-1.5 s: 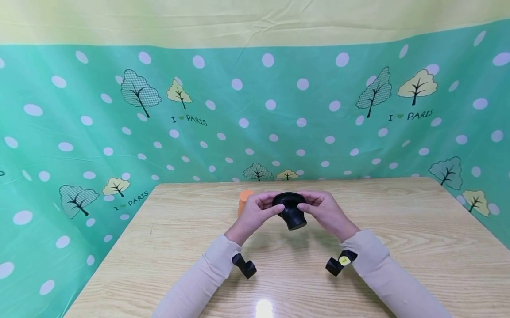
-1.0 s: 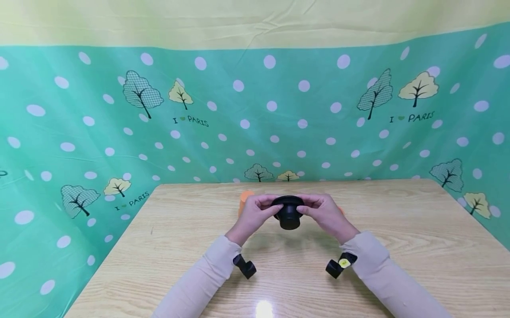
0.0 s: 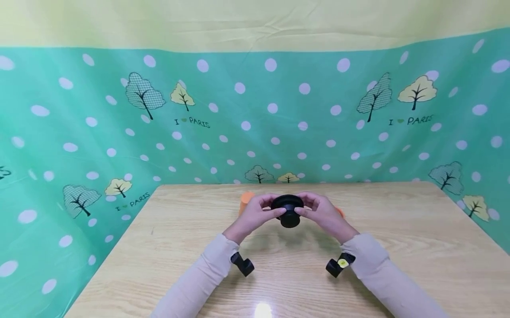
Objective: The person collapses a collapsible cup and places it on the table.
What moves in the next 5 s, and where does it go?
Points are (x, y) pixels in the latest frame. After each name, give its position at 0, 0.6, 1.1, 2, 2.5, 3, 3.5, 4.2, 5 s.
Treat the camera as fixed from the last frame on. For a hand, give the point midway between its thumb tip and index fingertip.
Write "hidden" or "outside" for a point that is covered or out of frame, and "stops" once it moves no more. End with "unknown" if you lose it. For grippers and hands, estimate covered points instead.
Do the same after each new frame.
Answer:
left hand: (284, 208) (283, 206) (282, 202) (279, 194) (279, 197) (282, 200) (279, 194) (281, 196) (281, 199)
right hand: (290, 205) (289, 204) (291, 202) (294, 196) (291, 199) (284, 207) (288, 204) (291, 201) (292, 201)

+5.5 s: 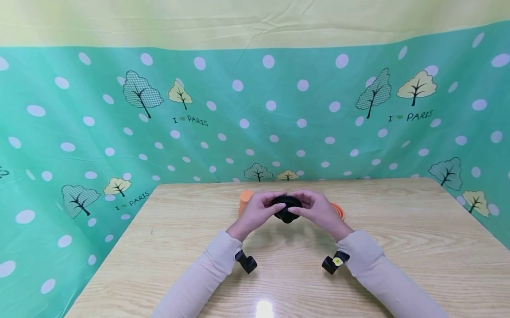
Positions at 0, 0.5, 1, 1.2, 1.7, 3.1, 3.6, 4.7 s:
black collapsible cup: (287, 208) (287, 208) (290, 200) (290, 200) (288, 202) (291, 201) (290, 198) (291, 211)
right hand: (286, 203) (285, 204) (293, 196) (294, 195) (292, 198) (294, 194) (296, 192) (287, 203)

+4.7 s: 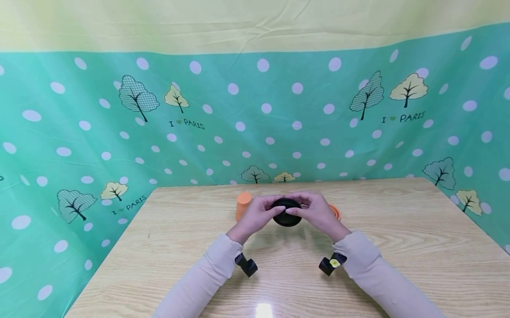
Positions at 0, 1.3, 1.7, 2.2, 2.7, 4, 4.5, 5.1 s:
black collapsible cup: (287, 212) (287, 202) stops
left hand: (285, 203) (280, 194) (280, 196) stops
right hand: (283, 204) (291, 194) (291, 195) (290, 197) (288, 197) (289, 194) (288, 198) (286, 198)

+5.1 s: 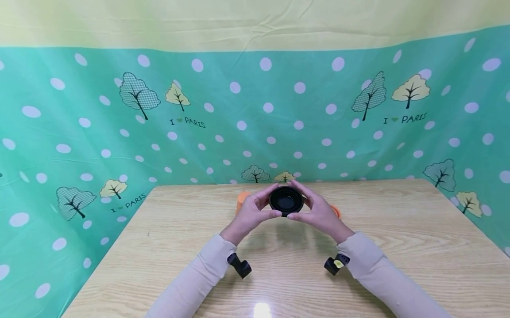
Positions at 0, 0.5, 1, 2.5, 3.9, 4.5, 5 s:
black collapsible cup: (286, 201) (285, 202) (284, 208) (283, 214) (286, 216) (286, 216) (289, 220)
orange collapsible cup: (241, 201) (241, 201) (241, 201) (241, 201) (251, 209) (251, 209) (255, 206)
left hand: (278, 198) (277, 199) (264, 201) (241, 192) (243, 194) (244, 197) (247, 193)
right hand: (287, 198) (285, 201) (282, 207) (279, 213) (282, 215) (282, 213) (282, 203)

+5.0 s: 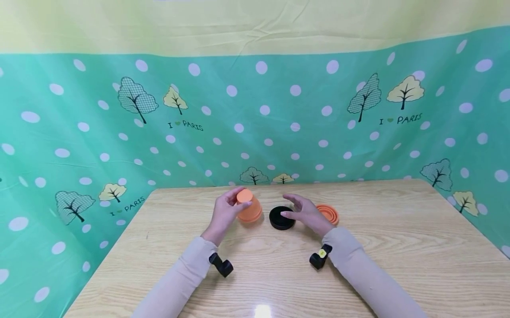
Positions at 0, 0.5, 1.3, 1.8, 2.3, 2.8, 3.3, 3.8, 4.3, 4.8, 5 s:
orange collapsible cup: (249, 206) (262, 207) (271, 207) (274, 204) (272, 214) (273, 220) (275, 217) (275, 216) (279, 208) stops
left hand: (245, 195) (259, 199) (269, 203) (269, 204) (263, 196) (270, 206) (272, 205) (271, 203) (269, 196) stops
right hand: (280, 205) (279, 201) (278, 199) (282, 196) (279, 203) (278, 206) (277, 205) (276, 204) (281, 197) stops

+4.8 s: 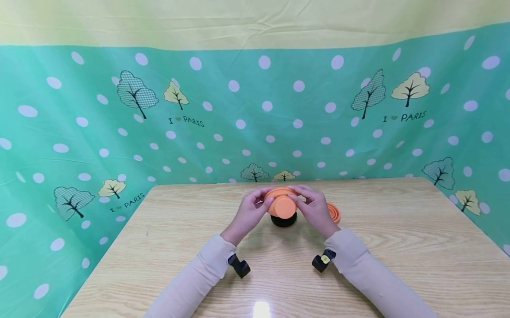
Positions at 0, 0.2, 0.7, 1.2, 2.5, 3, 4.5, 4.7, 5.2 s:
orange collapsible cup: (282, 203) (282, 203) (279, 209) (278, 213) (278, 206) (279, 210) (280, 204) (280, 205) (276, 211)
right hand: (286, 193) (286, 192) (280, 197) (275, 202) (283, 195) (281, 197) (283, 193) (283, 193) (277, 199)

